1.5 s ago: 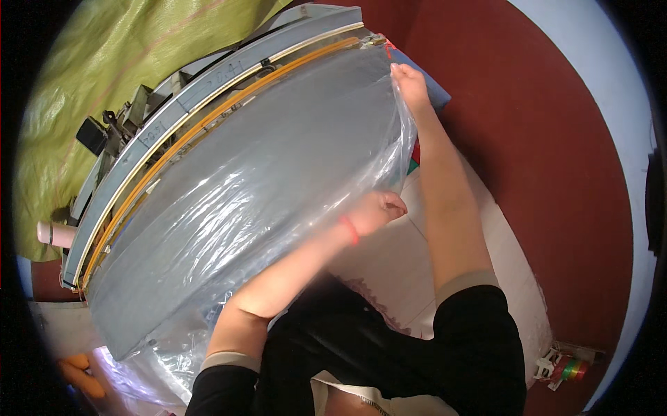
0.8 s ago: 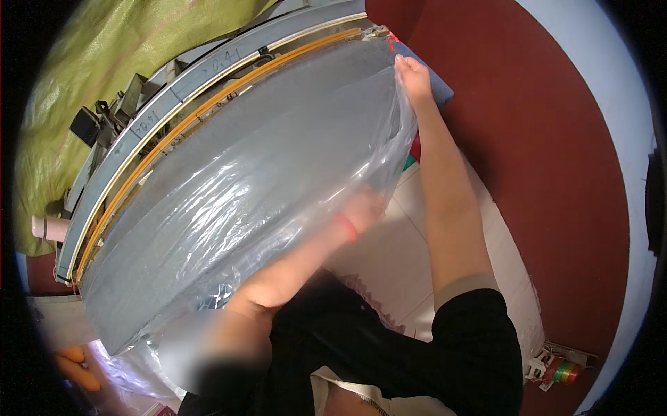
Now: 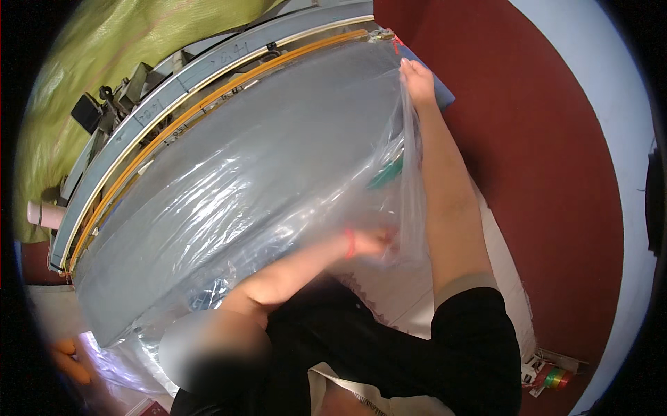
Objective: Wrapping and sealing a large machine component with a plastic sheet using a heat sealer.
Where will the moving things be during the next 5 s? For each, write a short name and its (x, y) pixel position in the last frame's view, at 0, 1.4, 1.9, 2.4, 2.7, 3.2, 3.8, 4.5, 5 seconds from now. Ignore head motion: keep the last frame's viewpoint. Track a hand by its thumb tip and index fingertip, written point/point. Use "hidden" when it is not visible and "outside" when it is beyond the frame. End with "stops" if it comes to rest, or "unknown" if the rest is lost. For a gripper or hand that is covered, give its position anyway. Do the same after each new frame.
clear plastic sheet: (266, 213) (207, 272) (171, 294) (172, 287) (177, 278) (197, 220) (185, 221) (143, 308) (166, 323)
left hand: (396, 247)/(402, 239) (100, 320)/(85, 302) (105, 288)/(100, 284) (101, 258)/(98, 259) (96, 254)/(95, 255) (79, 258)/(84, 260) (79, 262)/(82, 260) (84, 296)/(81, 294) (127, 342)/(124, 340)
right hand: (402, 61)/(400, 72) (410, 61)/(415, 73) (414, 61)/(416, 73) (453, 71)/(448, 77) (443, 65)/(440, 71) (360, 34)/(361, 41) (377, 31)/(375, 35) (226, 77)/(226, 55) (218, 135)/(224, 134)

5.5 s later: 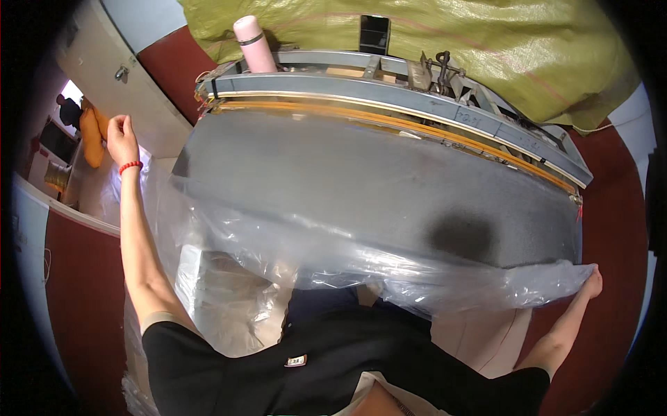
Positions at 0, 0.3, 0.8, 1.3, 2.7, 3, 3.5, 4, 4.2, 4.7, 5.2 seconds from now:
clear plastic sheet: (313, 255) (319, 278) (299, 273) (285, 266) (439, 256) (446, 255) (367, 262) (315, 257) (320, 264) (305, 262) (313, 246)
left hand: (137, 123)/(137, 124) (266, 271)/(273, 242) (219, 261)/(219, 254) (211, 238)/(211, 235) (488, 332)/(509, 307) (439, 333)/(442, 335) (155, 251)/(166, 218) (254, 271)/(231, 229) (274, 276)/(274, 253) (112, 178)/(113, 177) (267, 192)/(263, 163)
right hand: (596, 265)/(594, 267) (594, 266)/(592, 264) (594, 264)/(593, 263) (594, 263)/(593, 267) (581, 250)/(581, 253) stops

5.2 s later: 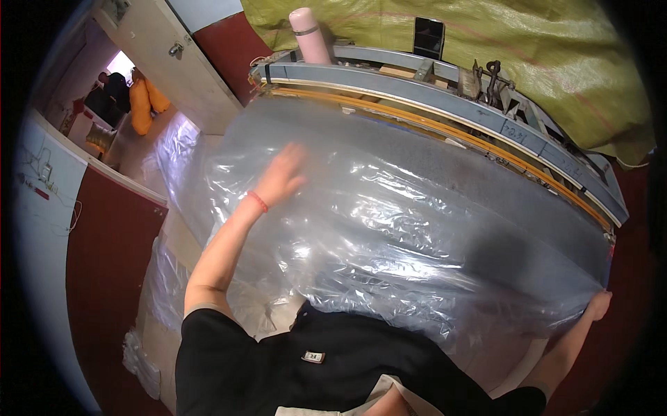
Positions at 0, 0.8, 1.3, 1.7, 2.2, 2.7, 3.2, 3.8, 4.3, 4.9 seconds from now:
clear plastic sheet: (344, 239) (359, 237) (437, 227) (440, 210) (424, 210) (345, 211) (245, 245) (259, 235) (280, 194) (409, 227)
left hand: (308, 179)/(307, 150) (321, 141)/(315, 137) (281, 106)/(282, 110) (283, 92)/(281, 98) (279, 96)/(283, 95) (282, 130)/(283, 128) (256, 201)/(261, 188) (245, 235)/(253, 228) (242, 111)/(236, 102) (286, 94)/(288, 93)
right hand: (606, 290)/(607, 293) (617, 319)/(615, 318) (620, 259)/(617, 261) (607, 224)/(605, 230) (614, 228)/(608, 231) (622, 229)/(626, 229) (379, 170)/(387, 170) (611, 273)/(611, 275) (604, 256)/(602, 260) (599, 278)/(600, 285)

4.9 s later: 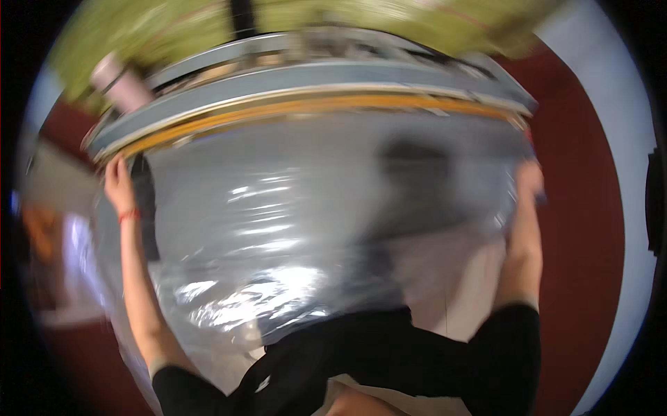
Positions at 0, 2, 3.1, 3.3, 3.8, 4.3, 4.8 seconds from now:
clear plastic sheet: (302, 229) (277, 266) (202, 260) (184, 266) stops
left hand: (122, 160)/(124, 157) (200, 265)/(206, 270) (240, 217)/(220, 190) stops

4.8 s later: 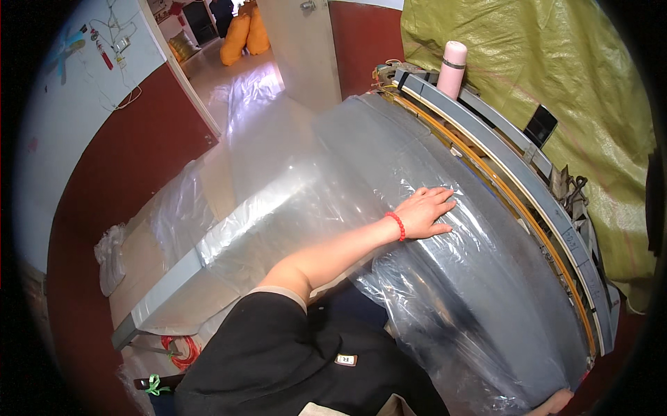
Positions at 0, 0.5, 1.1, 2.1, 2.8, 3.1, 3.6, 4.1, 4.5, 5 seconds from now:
clear plastic sheet: (349, 203) (349, 203) (369, 207) (463, 276) (478, 273) (469, 271) (451, 271) (428, 271) (420, 267) (439, 297)
left hand: (449, 228)/(454, 202) (449, 228)/(454, 201) (447, 225)/(452, 199) (434, 135)/(427, 135) (408, 111)/(408, 111) (412, 107)/(406, 124) (485, 194)/(478, 197) (472, 213)/(469, 210) (460, 190)/(463, 193) (432, 130)/(434, 132)
right hand: (568, 395)/(565, 399) (567, 396)/(563, 401) (571, 393)/(569, 395) (588, 378)/(582, 384) (591, 345)/(589, 346) (593, 338)/(591, 340) (597, 341)/(603, 338) (481, 233)/(478, 232) (493, 309)/(496, 301) (493, 380)/(495, 378)

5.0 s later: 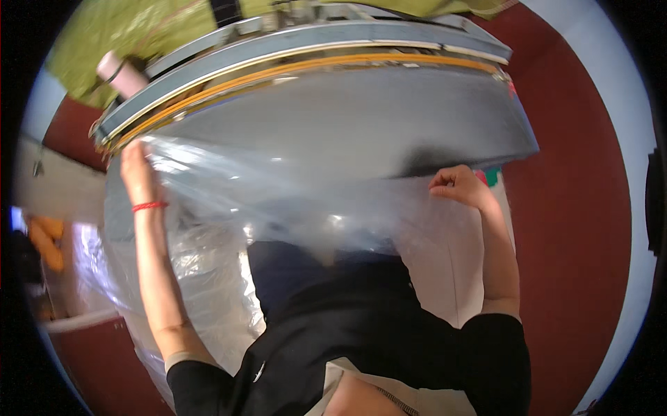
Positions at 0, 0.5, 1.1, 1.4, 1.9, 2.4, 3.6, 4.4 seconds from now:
clear plastic sheet: (287, 218) (289, 212) (292, 211) (297, 180) (298, 151) (294, 159) (216, 233) (215, 211)
left hand: (138, 140)/(143, 136) (97, 164)/(102, 165) (97, 169)/(102, 170) (122, 146)/(126, 149) (140, 126)/(143, 131) (135, 133)/(137, 137) (175, 169)/(178, 172) (147, 201)/(123, 191)
right hand: (436, 189)/(436, 186) (432, 185)/(442, 174) (435, 189)/(435, 189) (518, 124)/(515, 124) (474, 67)/(474, 71) (478, 69)/(481, 71) (207, 158)/(197, 152) (460, 70)/(457, 68)

